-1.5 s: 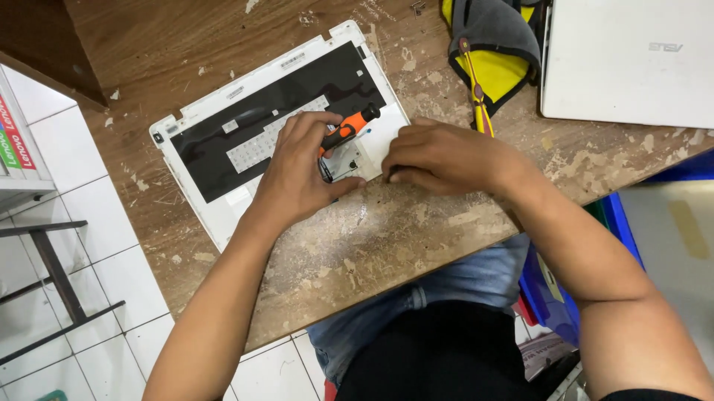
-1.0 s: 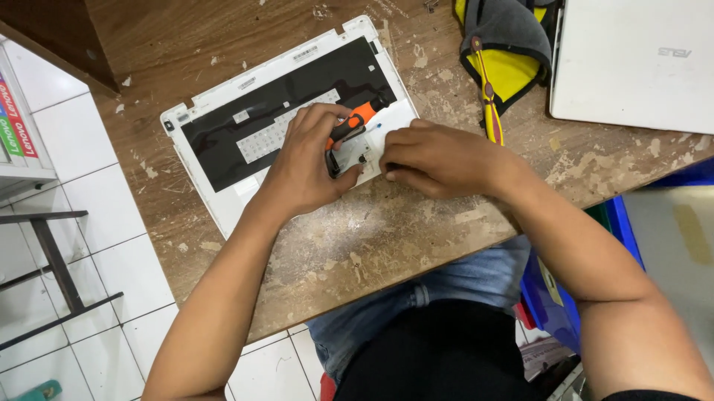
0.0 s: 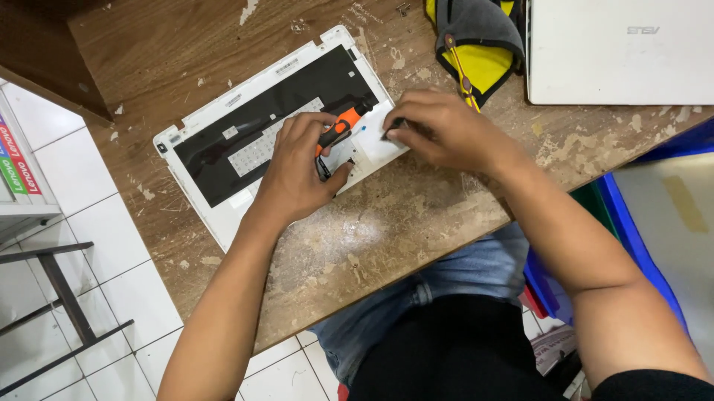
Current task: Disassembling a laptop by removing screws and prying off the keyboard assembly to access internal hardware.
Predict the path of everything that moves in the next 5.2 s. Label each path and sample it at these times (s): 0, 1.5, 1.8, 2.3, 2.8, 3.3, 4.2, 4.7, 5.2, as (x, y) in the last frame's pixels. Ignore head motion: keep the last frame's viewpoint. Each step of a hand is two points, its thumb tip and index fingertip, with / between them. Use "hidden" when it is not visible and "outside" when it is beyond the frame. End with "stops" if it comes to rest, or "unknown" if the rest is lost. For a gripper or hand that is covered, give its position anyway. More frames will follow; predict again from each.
white keyboard palmrest assembly: (282, 143) (282, 143) (282, 143) (282, 143) (282, 143) (283, 143) (297, 154) (325, 178) (323, 177)
orange and black screwdriver: (343, 124) (344, 127) (345, 126) (345, 127) (345, 127) (347, 129) (302, 105) (338, 133) (341, 138)
small black brush: (393, 127) (429, 114) (428, 123) (410, 124) (397, 105) (383, 85) (384, 98) (390, 78) (395, 57)
left hand: (347, 168)/(327, 158) (346, 168)/(328, 159) (345, 168)/(328, 159) (345, 168)/(327, 158) (349, 166)/(327, 157) (348, 167)/(327, 159) (328, 149)/(289, 130) (353, 168)/(318, 154) (352, 169)/(321, 155)
right hand: (389, 141)/(387, 137) (418, 127)/(415, 123) (420, 135)/(417, 131) (412, 130)/(405, 124) (380, 82)/(380, 79) (379, 93)/(376, 93) (385, 104)/(373, 99) (391, 72)/(381, 63) (391, 62)/(381, 61)

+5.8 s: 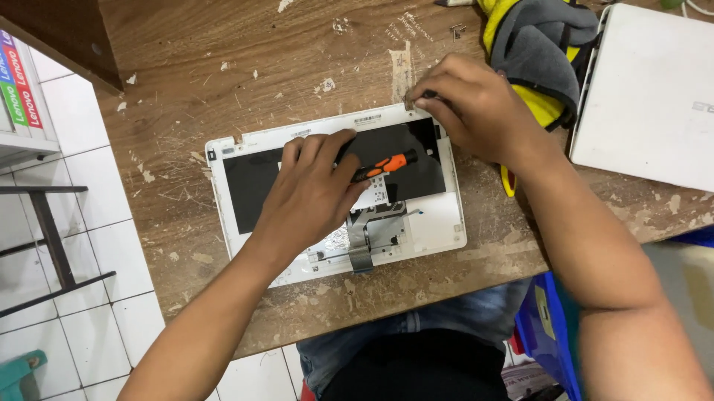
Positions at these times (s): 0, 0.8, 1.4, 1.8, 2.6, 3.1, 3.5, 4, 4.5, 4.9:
orange and black screwdriver: (379, 168) (310, 115) (304, 109) stops
small black brush: (426, 96) (428, 101) (414, 113) (345, 123) (196, 145) (190, 153) (211, 180) (237, 214) (261, 246) (319, 225)
left hand: (367, 180)/(350, 168) (286, 128)/(281, 111) (320, 148)/(310, 130) (365, 199)/(356, 165) (360, 210)/(357, 176) (362, 213)/(361, 177) (368, 210)/(377, 196) (394, 219)/(386, 212) (413, 267)/(415, 274) (428, 304)/(425, 307)
right hand: (417, 105)/(413, 96) (419, 109)/(416, 101) (407, 123)/(402, 110) (328, 140)/(316, 131) (195, 156)/(186, 153) (190, 162)/(179, 158) (192, 202)/(199, 200) (200, 270)/(220, 261) (257, 254)/(260, 252) (285, 230)/(284, 227)

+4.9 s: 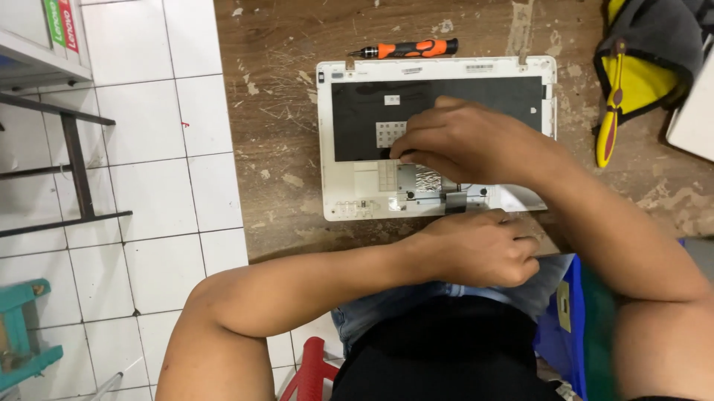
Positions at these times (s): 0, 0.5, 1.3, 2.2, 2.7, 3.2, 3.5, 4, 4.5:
white keyboard palmrest assembly: (438, 137) (438, 137) (438, 141) (418, 140) (471, 124) (460, 95) (474, 86) (523, 45) outside
small black brush: (434, 159) (530, 139) (342, 122) (289, 133) (334, 118) (321, 89) (332, 77) (361, 33) outside
white ASUS laptop: (695, 117) (695, 117) (695, 117) (695, 117) (695, 117) (695, 117) (695, 117) outside outside
left hand: (522, 255)/(515, 258) (558, 191)/(531, 169) (373, 140)/(349, 149) (316, 131)/(304, 153) (355, 124)/(346, 152) (345, 98)/(345, 115) (351, 85)/(352, 101) (384, 40)/(377, 65) outside/(429, 4)
right hand: (402, 159)/(400, 156) (517, 148)/(531, 134) (632, 211)/(626, 188) (607, 200)/(597, 171) (659, 227)/(650, 190) outside/(685, 178) outside outside outside

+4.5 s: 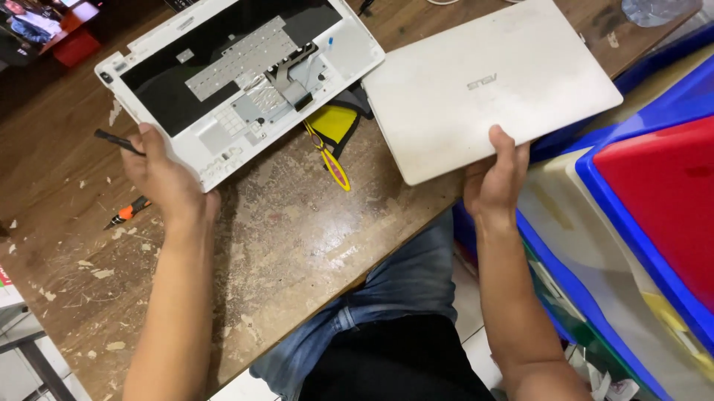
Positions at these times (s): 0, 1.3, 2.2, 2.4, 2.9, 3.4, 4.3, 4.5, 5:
white keyboard palmrest assembly: (245, 72) (250, 94) (250, 94) (250, 94) (250, 94) (250, 94) (274, 64) (322, 52) (468, 73)
orange and black screwdriver: (131, 209) (131, 209) (131, 209) (122, 206) (120, 190) (301, 197) (304, 182) stops
small black brush: (118, 140) (115, 267) (106, 210) (112, 192) (107, 195) (151, 219) (237, 266) (238, 265) (287, 202)
white ASUS laptop: (489, 87) (271, 274) (204, 254) (194, 256) stops
left hand: (147, 128)/(154, 150) (148, 282)/(113, 298) (110, 223)/(88, 242) (125, 218)/(97, 219) (97, 206)/(89, 221) (278, 187)/(270, 192) (243, 253)/(218, 281) (248, 254)/(222, 281) (279, 213)/(272, 220)
right hand: (495, 131)/(509, 101) (290, 335)/(295, 285) (214, 319)/(236, 327) (226, 321)/(236, 329) (239, 340)/(232, 335) (344, 206)/(344, 204) (291, 107)/(287, 111) (340, 117)/(338, 122) (459, 137)/(442, 127)

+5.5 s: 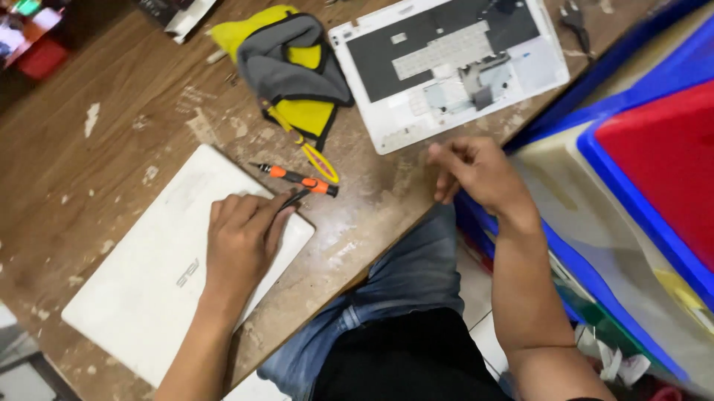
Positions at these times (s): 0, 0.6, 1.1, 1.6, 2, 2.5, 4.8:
small black brush: (296, 198) (286, 176) (294, 164) (302, 152) stops
white ASUS laptop: (187, 271) (187, 271) (181, 273) (142, 292) (141, 290) (133, 287) (133, 278)
left hand: (289, 207)/(286, 199) (270, 209)/(266, 186) (289, 272)/(288, 213) (227, 303)/(191, 252) (176, 374)/(55, 388) (158, 374)/outside (151, 374)/(54, 383)
right hand: (426, 154)/(426, 160) (281, 207)/(280, 197) (283, 175)/(283, 162) (265, 262)/(235, 234) (260, 262)/(232, 227) (266, 251)/(235, 227) unknown

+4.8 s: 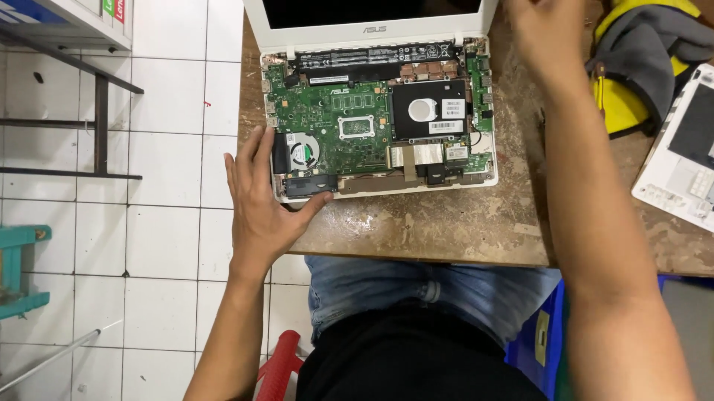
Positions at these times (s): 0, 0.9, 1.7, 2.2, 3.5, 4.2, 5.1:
orange and black screwdriver: hidden hidden (578, 129) (452, 137) (319, 108) (318, 115) (317, 119)
white ASUS laptop: (379, 106) (399, 92) (407, 108) (368, 151) (336, 158) (344, 160) (344, 160)
left hand: (333, 193)/(272, 129) (395, 97)/(395, 56) (395, 99)/(387, 60) (368, 135)/(349, 100) (309, 150)/(290, 126) (312, 152)/(294, 132) (312, 150)/(295, 131)

